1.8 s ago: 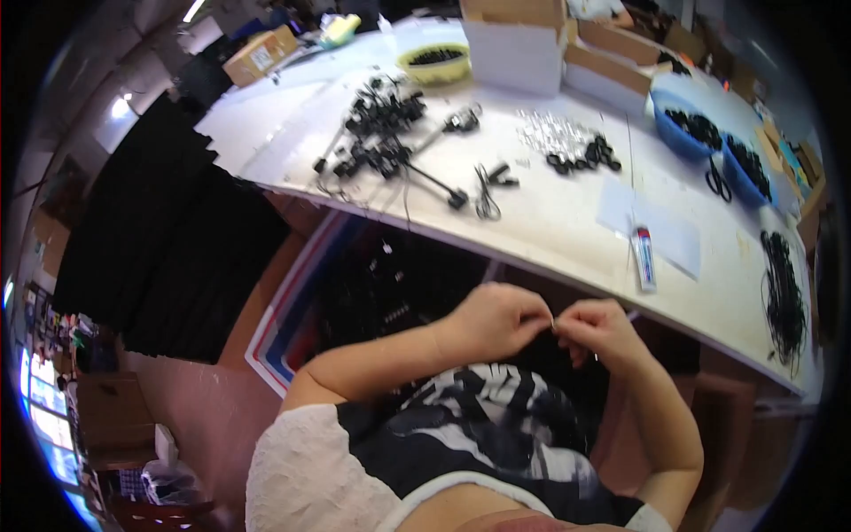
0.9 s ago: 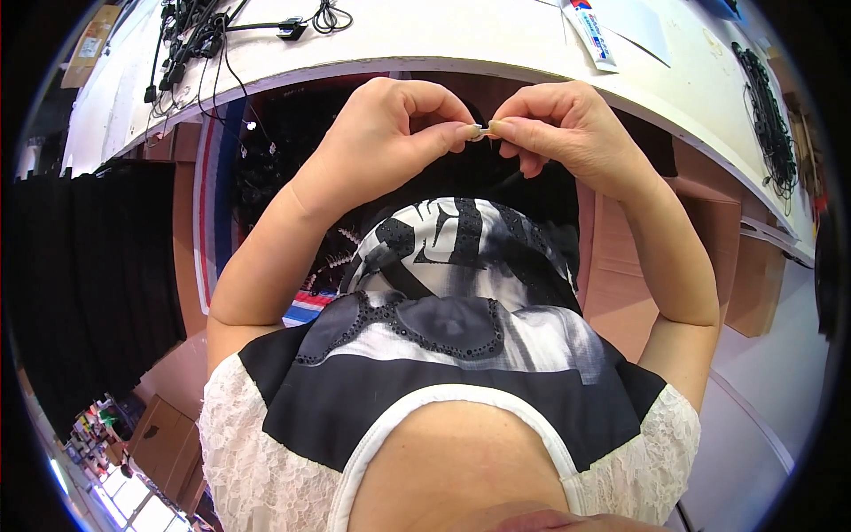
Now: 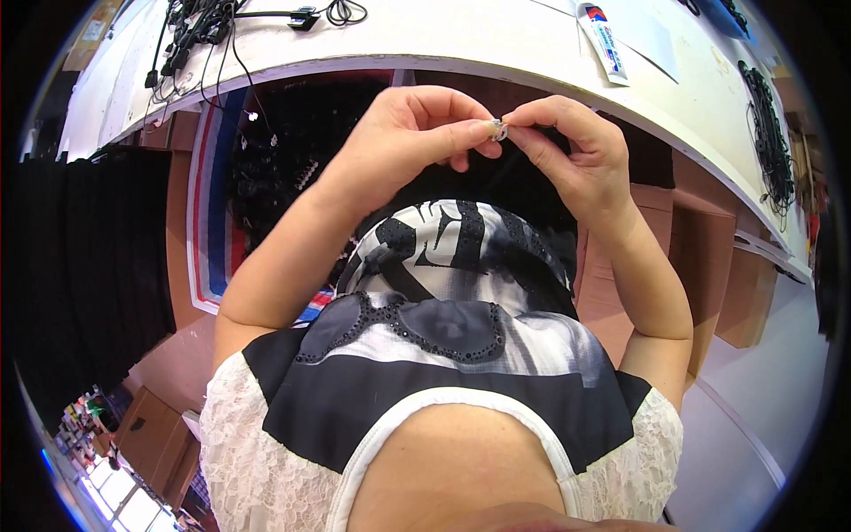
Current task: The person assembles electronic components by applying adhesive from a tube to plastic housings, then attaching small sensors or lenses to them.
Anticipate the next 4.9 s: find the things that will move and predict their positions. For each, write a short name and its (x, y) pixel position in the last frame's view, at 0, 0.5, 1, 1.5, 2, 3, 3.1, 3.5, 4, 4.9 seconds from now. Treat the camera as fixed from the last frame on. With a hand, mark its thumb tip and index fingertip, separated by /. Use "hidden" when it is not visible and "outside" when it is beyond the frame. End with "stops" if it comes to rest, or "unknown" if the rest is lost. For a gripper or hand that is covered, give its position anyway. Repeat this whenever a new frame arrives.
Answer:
black gooseneck USB lamp: (500, 130) (502, 128) (507, 119) (509, 115) (506, 117) (451, 76) (425, 65) (476, 74) (459, 65) (475, 81)
white adhesive tube: (602, 43) (602, 43) (602, 43) (602, 43) (602, 43) (602, 43) (602, 43) (608, 67) (547, 73) (544, 112)
left hand: (487, 122)/(495, 125) (490, 128)/(496, 137) (490, 122)/(489, 126) (495, 115)/(494, 120) (492, 110)/(498, 125) (480, 80)/(489, 75) (462, 70)/(472, 68) (525, 85)/(516, 79) (515, 78)/(511, 73) (529, 92)/(522, 76)
right hand: (517, 135)/(515, 118) (526, 142)/(523, 125) (524, 138)/(523, 113) (524, 127)/(517, 99) (521, 135)/(520, 123) (522, 164)/(512, 156) (505, 143)/(493, 130) (604, 68)/(613, 63) (536, 77)/(540, 59) (544, 74)/(542, 96)

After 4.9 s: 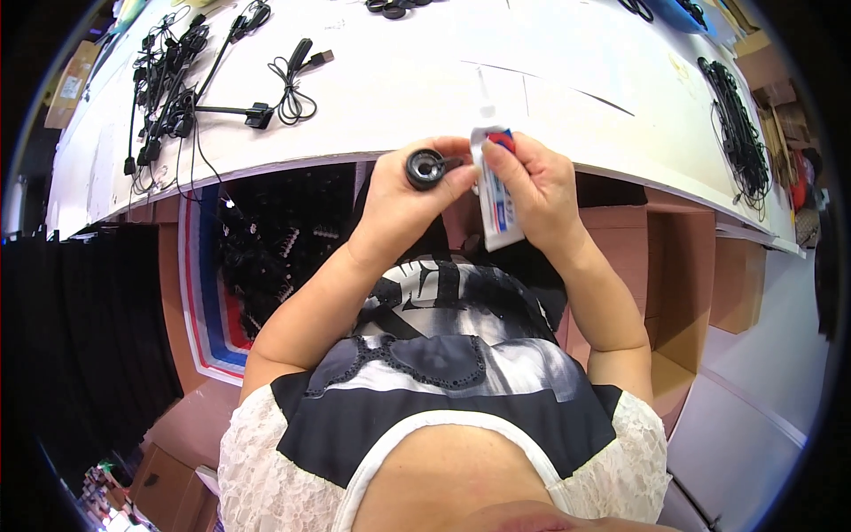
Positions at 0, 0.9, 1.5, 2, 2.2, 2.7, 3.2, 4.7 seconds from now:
black gooseneck USB lamp: (425, 168) (428, 194) (439, 198) (449, 196) (457, 201) (456, 216) (454, 211) (461, 133)
white adhesive tube: (496, 182) (486, 230) (496, 234) (582, 249) (567, 266) (544, 269) (534, 265) (555, 77)
left hand: (477, 172)/(471, 152) (479, 204)/(474, 190) (488, 207)/(485, 194) (483, 223)/(487, 187) (484, 225)/(494, 193) (477, 232)/(494, 198) (481, 222)/(493, 193) (497, 164)/(488, 107)
right hand: (490, 150)/(492, 168) (473, 197)/(494, 208) (485, 193)/(510, 212) (566, 198)/(557, 231) (538, 209)/(536, 251) (510, 214)/(505, 250) (503, 219)/(493, 245) (444, 227)/(447, 229)

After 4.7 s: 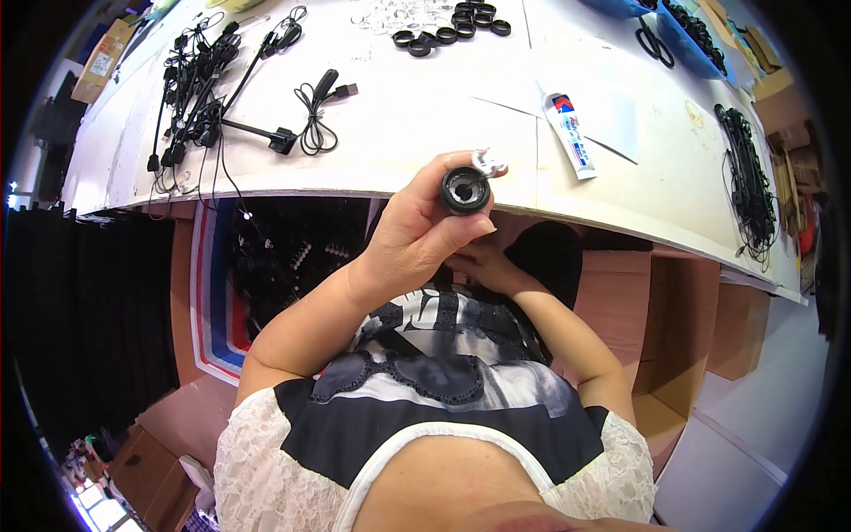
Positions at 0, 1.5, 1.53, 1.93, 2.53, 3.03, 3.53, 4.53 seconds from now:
black gooseneck USB lamp: (465, 190) (428, 193) (427, 193) (406, 236) (417, 191) (427, 179) (434, 186) (437, 182)
small clear lens: hidden hidden hidden hidden (440, 99) (392, 152) (410, 169) (411, 168)
left hand: (495, 224)/(494, 164) (416, 214)/(420, 161) (417, 216)/(420, 161) (358, 248)/(397, 185) (391, 202)/(410, 167) (408, 195)/(417, 173) (413, 199)/(423, 180) (409, 197)/(428, 177)
right hand: (450, 260)/(452, 262) (476, 20)/(452, 17) (474, 19)/(457, 16) (454, 34)/(453, 26) (445, 105)/(448, 93) (411, 156)/(397, 133) (438, 75)/(429, 55) (454, 126)/(451, 101)

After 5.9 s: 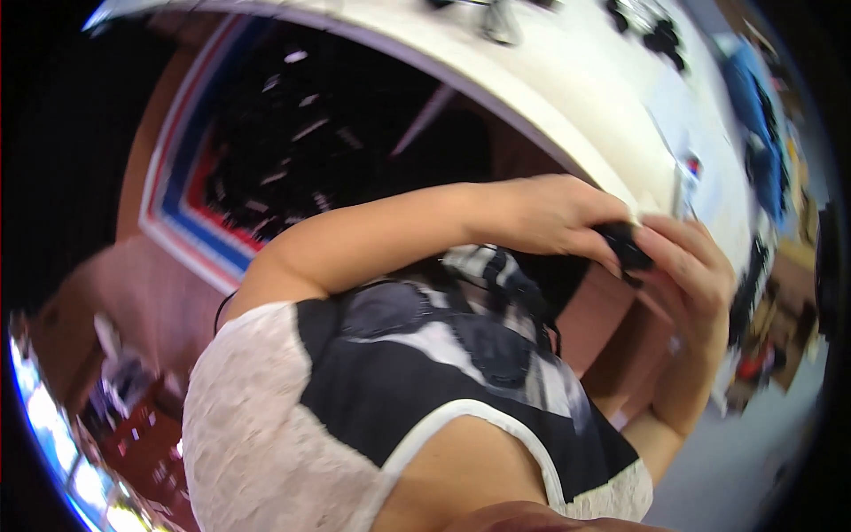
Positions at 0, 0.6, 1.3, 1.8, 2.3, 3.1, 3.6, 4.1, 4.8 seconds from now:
black gooseneck USB lamp: (620, 245) (623, 215) (597, 170) (778, 388) (754, 321) hidden hidden hidden hidden
black plastic retaining ring: (638, 247) (660, 240) hidden hidden hidden hidden hidden hidden hidden
left hand: (612, 266)/(619, 237) (623, 245)/(631, 225) (724, 144)/(729, 150) (623, 124)/(647, 90) (608, 118)/(627, 88) (614, 93)/(640, 59) unknown
right hand: (640, 273)/(649, 230) (653, 259)/(674, 232) (632, 276)/(625, 256) unknown

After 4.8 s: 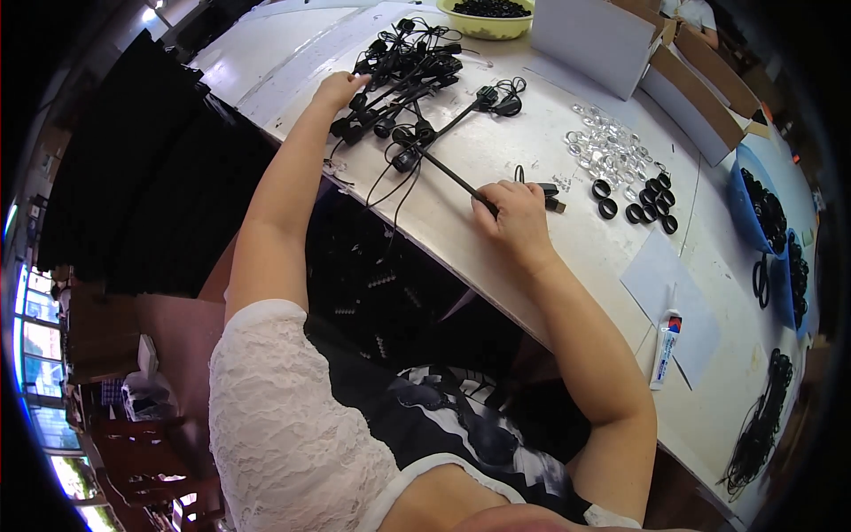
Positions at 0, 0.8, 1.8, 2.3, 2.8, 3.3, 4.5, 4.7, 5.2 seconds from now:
black gooseneck USB lamp: (449, 173) (454, 171) (477, 136) (491, 123) (564, 294) (538, 354) (511, 376) (475, 376) (423, 320)
black gooseneck USB lamp: (366, 74) (349, 32) (355, 51) (319, 121) hidden hidden hidden hidden hidden
left hand: (365, 75)/(352, 84) (340, 48)/(337, 44) (360, 62)/(362, 64) (438, 180)/(454, 189) (340, 110)/(354, 108) (386, 262)/(445, 200) (447, 322)/(501, 271) (424, 294)/(470, 249) (346, 233)/(392, 185)
right hand: (477, 203)/(482, 202) (482, 203)/(484, 203) (509, 182)/(514, 183) (536, 174)/(537, 179) (627, 370)/(601, 365) (570, 402)/(551, 407) (521, 399)/(537, 386) (534, 388)/(537, 380) (540, 382)/(542, 373)

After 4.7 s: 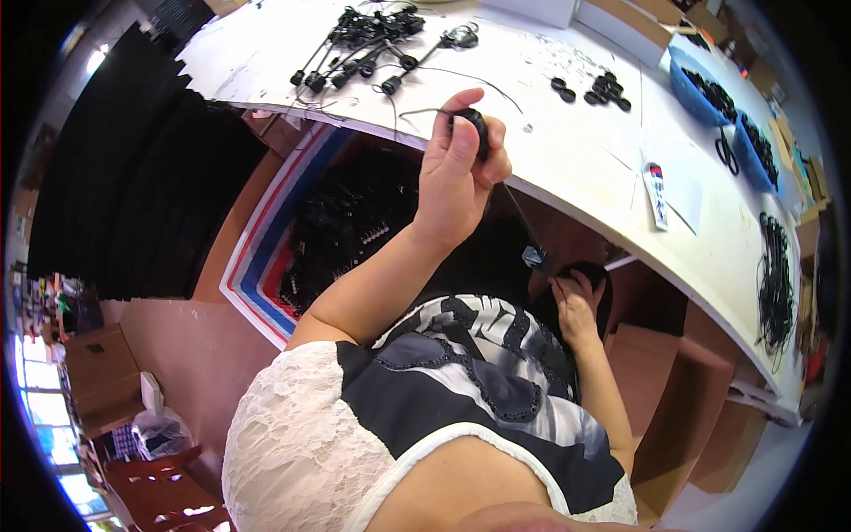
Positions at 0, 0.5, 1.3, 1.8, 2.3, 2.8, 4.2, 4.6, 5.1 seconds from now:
black gooseneck USB lamp: (515, 205) (452, 154) (551, 258) (551, 231) (549, 244) (550, 240) (565, 234) (567, 237) (568, 267)
left hand: (453, 120)/(480, 92) (381, 72)/(411, 46) (558, 277)/(567, 245) (524, 227)/(533, 206) (538, 241)/(537, 239) (543, 229)/(546, 232) (557, 230)/(558, 238) (559, 232)/(560, 241) (574, 283)/(581, 259)
right hand: (555, 290)/(555, 283) (557, 293)/(555, 285) (547, 217)/(543, 210) (567, 247)/(571, 244) (569, 253)/(567, 241) (556, 254)/(558, 242) (578, 254)/(570, 245) (578, 245)/(579, 233) (611, 239)/(608, 235)

